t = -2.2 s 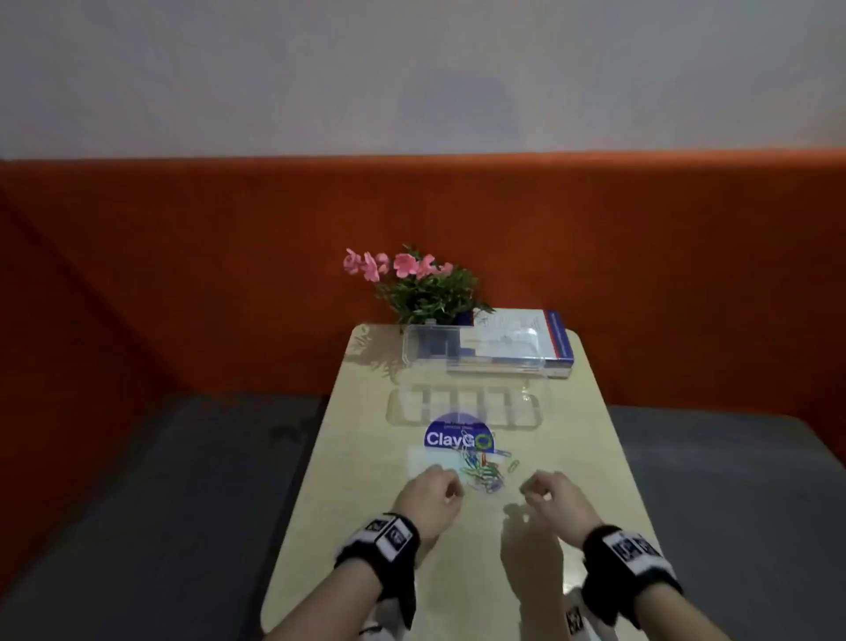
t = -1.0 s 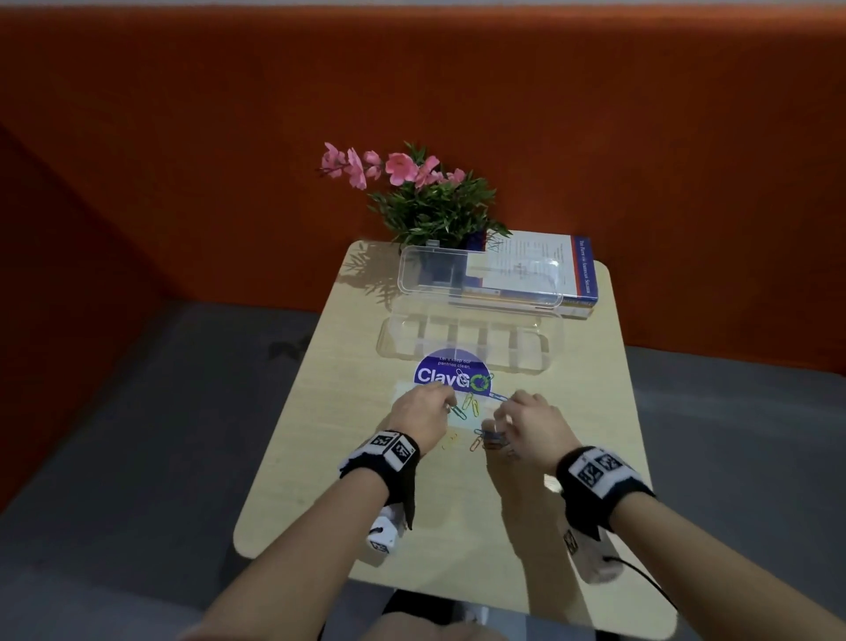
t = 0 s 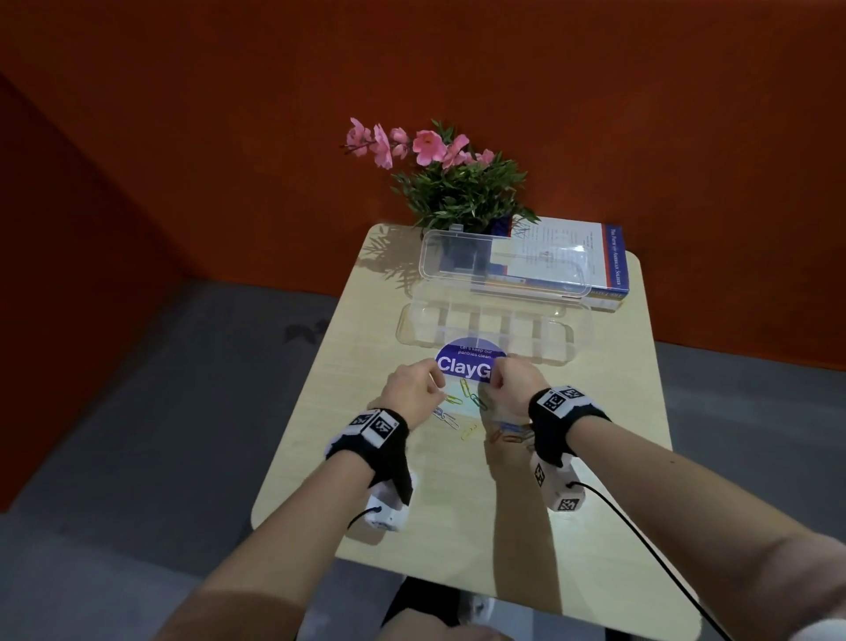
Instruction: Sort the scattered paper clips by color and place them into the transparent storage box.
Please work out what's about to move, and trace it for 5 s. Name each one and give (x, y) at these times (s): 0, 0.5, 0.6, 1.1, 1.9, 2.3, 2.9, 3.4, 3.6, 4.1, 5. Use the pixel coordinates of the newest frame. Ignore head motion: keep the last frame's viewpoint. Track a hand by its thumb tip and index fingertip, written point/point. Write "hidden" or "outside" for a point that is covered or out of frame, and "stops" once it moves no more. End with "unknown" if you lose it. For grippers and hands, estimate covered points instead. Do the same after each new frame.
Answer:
white paper clips: (541, 408) (569, 417) (577, 426) hidden hidden (533, 430) (540, 433) (543, 435) (549, 436) (504, 391) (433, 318)
left hand: (439, 393)/(442, 389) (449, 411)/(452, 408) (451, 413)/(454, 409) (432, 395)/(425, 396) (434, 406)/(437, 409) (439, 418)/(437, 420) (436, 419)/(446, 419) (436, 343)/(437, 337) (436, 306)/(436, 302) (400, 307)/(412, 305) (435, 409)/(438, 400)
right hand: (490, 384)/(496, 386) (570, 405)/(564, 394) (575, 411)/(573, 410) (531, 439)/(537, 437) (540, 433)/(549, 437) (540, 435)/(538, 423) (537, 437)/(533, 426) (545, 429)/(539, 428) (549, 436)/(535, 427) (493, 343)/(482, 342) (513, 409)/(511, 409)

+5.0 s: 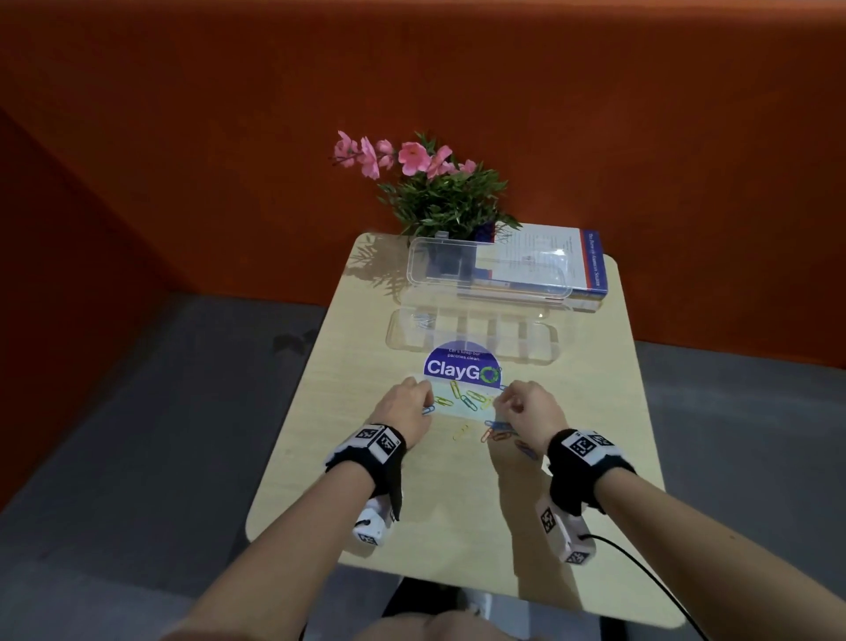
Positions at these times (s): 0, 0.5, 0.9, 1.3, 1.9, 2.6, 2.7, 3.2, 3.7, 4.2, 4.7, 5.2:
yellow paper clips: (463, 397) (463, 397) (463, 397) (463, 397) (463, 397) (463, 397) (463, 397) (487, 399) (511, 402) (536, 405) (536, 393) (454, 322)
left hand: (426, 410)/(429, 401) (436, 397)/(447, 389) (441, 394)/(458, 379) (447, 390)/(454, 390) (449, 389)/(455, 389) (443, 391)/(456, 389) (441, 391)/(455, 391) (447, 413)/(452, 425) (457, 432)/(453, 433) (456, 323)/(453, 324) (448, 304)/(454, 306) (399, 343)/(414, 342)
right hand: (503, 406)/(500, 407) (489, 403)/(491, 405) (504, 394)/(505, 399) (513, 409)/(507, 396) (505, 410)/(499, 397) (509, 411)/(506, 401) (509, 410)/(507, 404) (474, 380)/(480, 385) (472, 394)/(475, 397) (525, 396)/(526, 395) (525, 383)/(518, 378) (474, 300)/(466, 296)

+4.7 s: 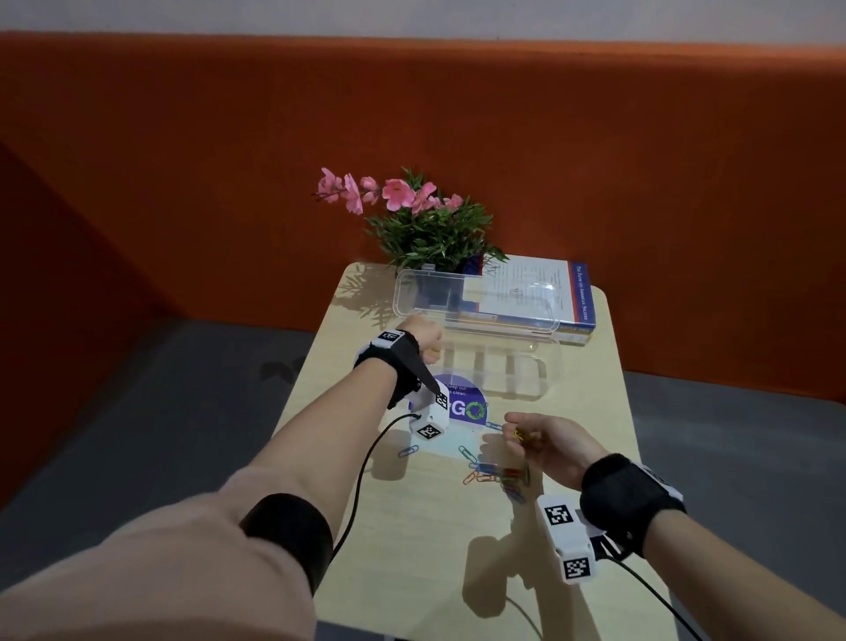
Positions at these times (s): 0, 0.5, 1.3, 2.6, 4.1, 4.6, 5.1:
yellow paper clips: (521, 434) (438, 358) stops
left hand: (433, 338)/(439, 341) (381, 380)/(397, 378) (415, 451)/(421, 450) (462, 451)/(467, 448) (439, 414)/(453, 407) (407, 419)/(421, 407) (460, 394)/(465, 387)
right hand: (510, 424)/(502, 418) (458, 336)/(451, 331) (523, 484)/(521, 470) (523, 488)/(515, 483) (512, 490)/(510, 480) (506, 477)/(508, 479) (513, 452)/(525, 455)

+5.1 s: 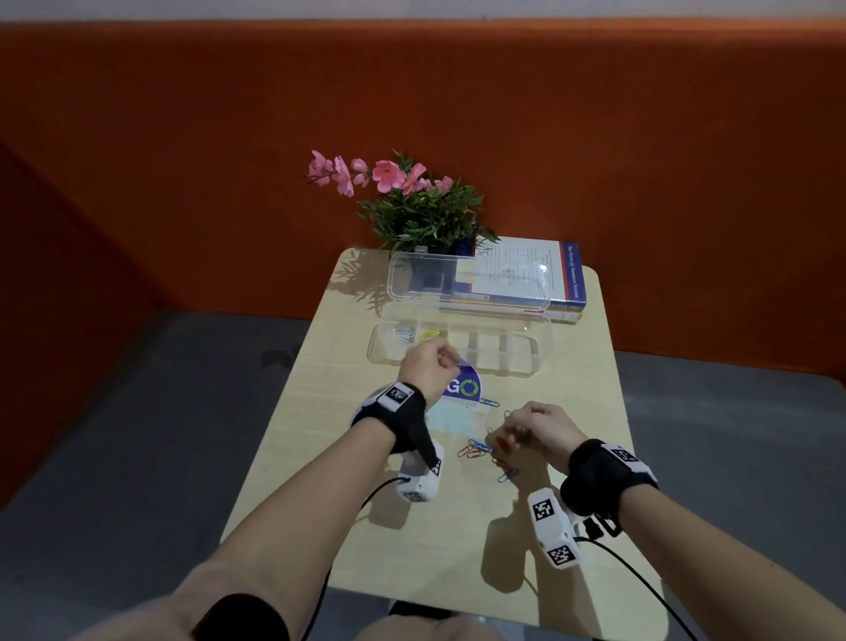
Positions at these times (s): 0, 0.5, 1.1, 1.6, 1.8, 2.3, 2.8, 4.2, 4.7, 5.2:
green paper clips: hidden (534, 409) (458, 338) stops
blue paper clips: (480, 445) (480, 445) (480, 445) (480, 445) (489, 437) (513, 417) hidden (566, 425) (535, 355) (491, 345)
left hand: (453, 371)/(458, 363) (444, 320)/(460, 317) (402, 427)/(408, 422) (413, 431)/(421, 429) (413, 430)/(421, 426) (458, 402)/(471, 397) (475, 403)/(489, 401) (491, 333)/(494, 332) (465, 312)/(473, 318) (462, 435)/(462, 427)
right hand: (505, 424)/(516, 426) (521, 396)/(513, 391) (480, 320)/(469, 313) (487, 450)/(483, 442) (484, 447)/(479, 449) (515, 432)/(509, 413) (514, 481)/(513, 471) (545, 415)/(550, 405) (528, 345)/(520, 340) (509, 364)/(493, 360)

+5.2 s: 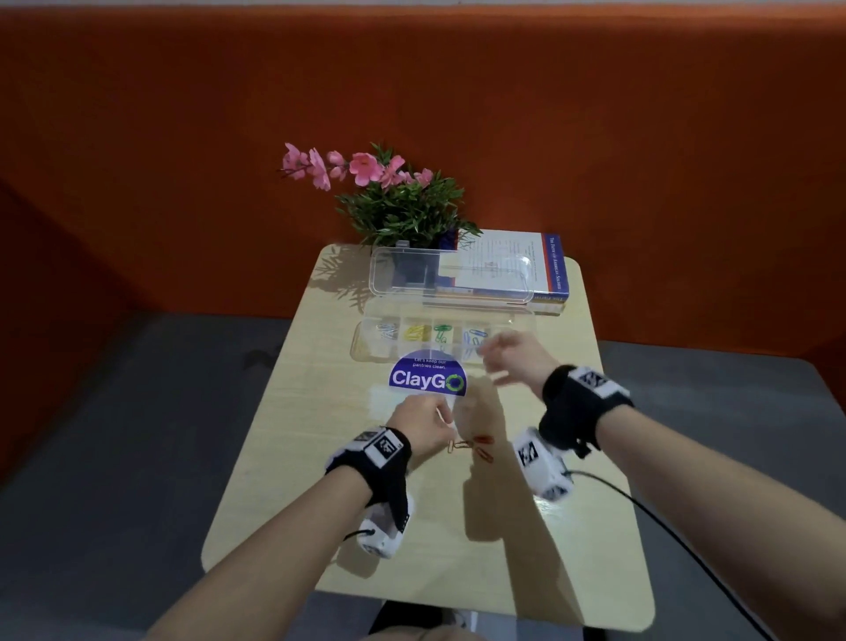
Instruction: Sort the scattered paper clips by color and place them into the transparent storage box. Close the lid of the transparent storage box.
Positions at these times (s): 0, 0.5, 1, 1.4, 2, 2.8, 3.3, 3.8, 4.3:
transparent storage box lid: (452, 274) (452, 274) (452, 274) (452, 274) (452, 274) (452, 274) (453, 274) (451, 322) (447, 339)
left hand: (448, 430)/(449, 423) (457, 436)/(459, 433) (442, 445)/(444, 430) (439, 440)/(444, 438) (457, 363)/(462, 361) (396, 288)/(385, 279) (394, 275)/(368, 277) (385, 316)/(380, 297) (403, 379)/(411, 313)
right hand: (494, 358)/(478, 354) (487, 441)/(485, 439) (511, 405)/(511, 417) (517, 331)/(519, 322) (483, 449)/(477, 447) (539, 299)/(543, 293) (528, 268)/(531, 284) (521, 331)/(520, 310) (497, 376)/(495, 322)

